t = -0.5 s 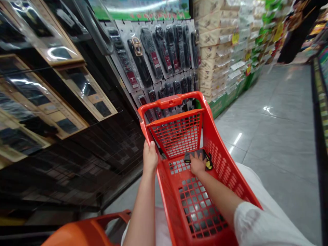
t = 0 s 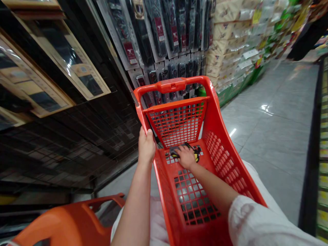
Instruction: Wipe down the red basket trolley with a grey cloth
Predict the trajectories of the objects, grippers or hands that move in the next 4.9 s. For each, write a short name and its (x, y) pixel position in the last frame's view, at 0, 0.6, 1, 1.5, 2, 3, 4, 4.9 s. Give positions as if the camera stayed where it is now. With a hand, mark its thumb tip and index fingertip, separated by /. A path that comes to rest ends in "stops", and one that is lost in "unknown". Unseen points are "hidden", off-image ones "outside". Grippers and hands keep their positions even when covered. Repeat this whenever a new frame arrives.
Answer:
red basket trolley: (191, 159) (190, 158) (192, 163) (192, 165) (192, 161) (192, 162) (190, 163) (187, 158)
grey and yellow cloth: (184, 152) (174, 154) (183, 171) (184, 171) (183, 159) (196, 174) (195, 161) (192, 97)
right hand: (179, 158)/(175, 150) (168, 158)/(163, 157) (176, 178)/(170, 174) (180, 179)/(171, 169) (177, 170)/(172, 157) (187, 196)/(183, 173) (182, 170)/(182, 156) (191, 103)/(188, 97)

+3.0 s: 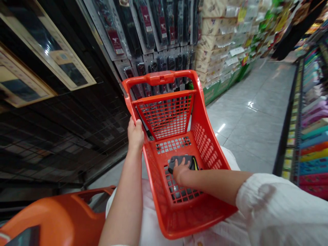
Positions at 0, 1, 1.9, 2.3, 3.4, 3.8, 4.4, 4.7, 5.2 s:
red basket trolley: (177, 150) (175, 151) (172, 147) (171, 144) (172, 141) stops
grey and yellow cloth: (182, 163) (182, 152) (178, 91) (140, 102) (176, 106) (151, 122) (163, 109) (156, 126) (180, 114)
left hand: (141, 119)/(142, 115) (138, 120)/(141, 115) (136, 120)/(136, 113) (135, 120)/(135, 113) (133, 119)/(135, 112) (130, 119)/(133, 114) (131, 119)/(134, 114) stops
right hand: (174, 183)/(171, 163) (170, 160)/(170, 147) (177, 97)/(174, 91) (135, 103)/(133, 100) (171, 111)/(173, 102) (149, 126)/(141, 122) (161, 116)/(158, 106) (153, 131)/(148, 131) (181, 119)/(177, 115)

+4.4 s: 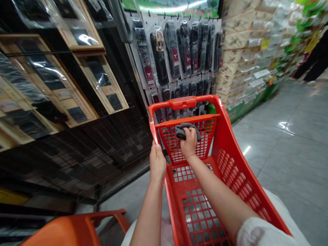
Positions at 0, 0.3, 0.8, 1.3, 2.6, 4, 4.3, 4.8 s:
grey and yellow cloth: (188, 131) (177, 148) (204, 137) (206, 136) (187, 158) (199, 166) (201, 153) (205, 129)
right hand: (185, 139)/(182, 128) (174, 153)/(170, 152) (205, 142)/(201, 138) (205, 142)/(201, 137) (184, 164)/(183, 165) (194, 166)/(189, 163) unknown

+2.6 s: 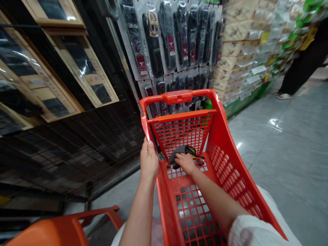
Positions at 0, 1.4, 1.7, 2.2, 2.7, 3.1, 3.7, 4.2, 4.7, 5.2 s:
red basket trolley: (192, 168) (194, 175) (192, 175) (190, 172) (193, 171) (193, 174) (197, 177) (201, 181) stops
grey and yellow cloth: (181, 155) (194, 163) (196, 150) (200, 125) (175, 148) (185, 167) (181, 175) (198, 244) outside outside
left hand: (151, 138)/(154, 131) (151, 139)/(157, 133) (151, 138)/(156, 133) (150, 139)/(154, 133) (150, 138)/(154, 132) (151, 138)/(155, 133) (153, 137)/(158, 133) (158, 139)/(161, 135) stops
right hand: (178, 161)/(177, 162) (188, 163)/(183, 160) unknown

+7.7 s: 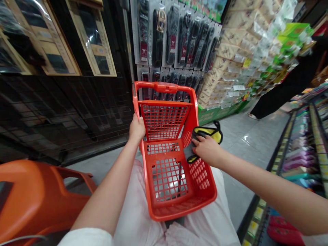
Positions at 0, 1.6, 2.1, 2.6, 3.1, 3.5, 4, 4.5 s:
grey and yellow cloth: (204, 141) hidden hidden (192, 144) (193, 128) (180, 136) hidden hidden

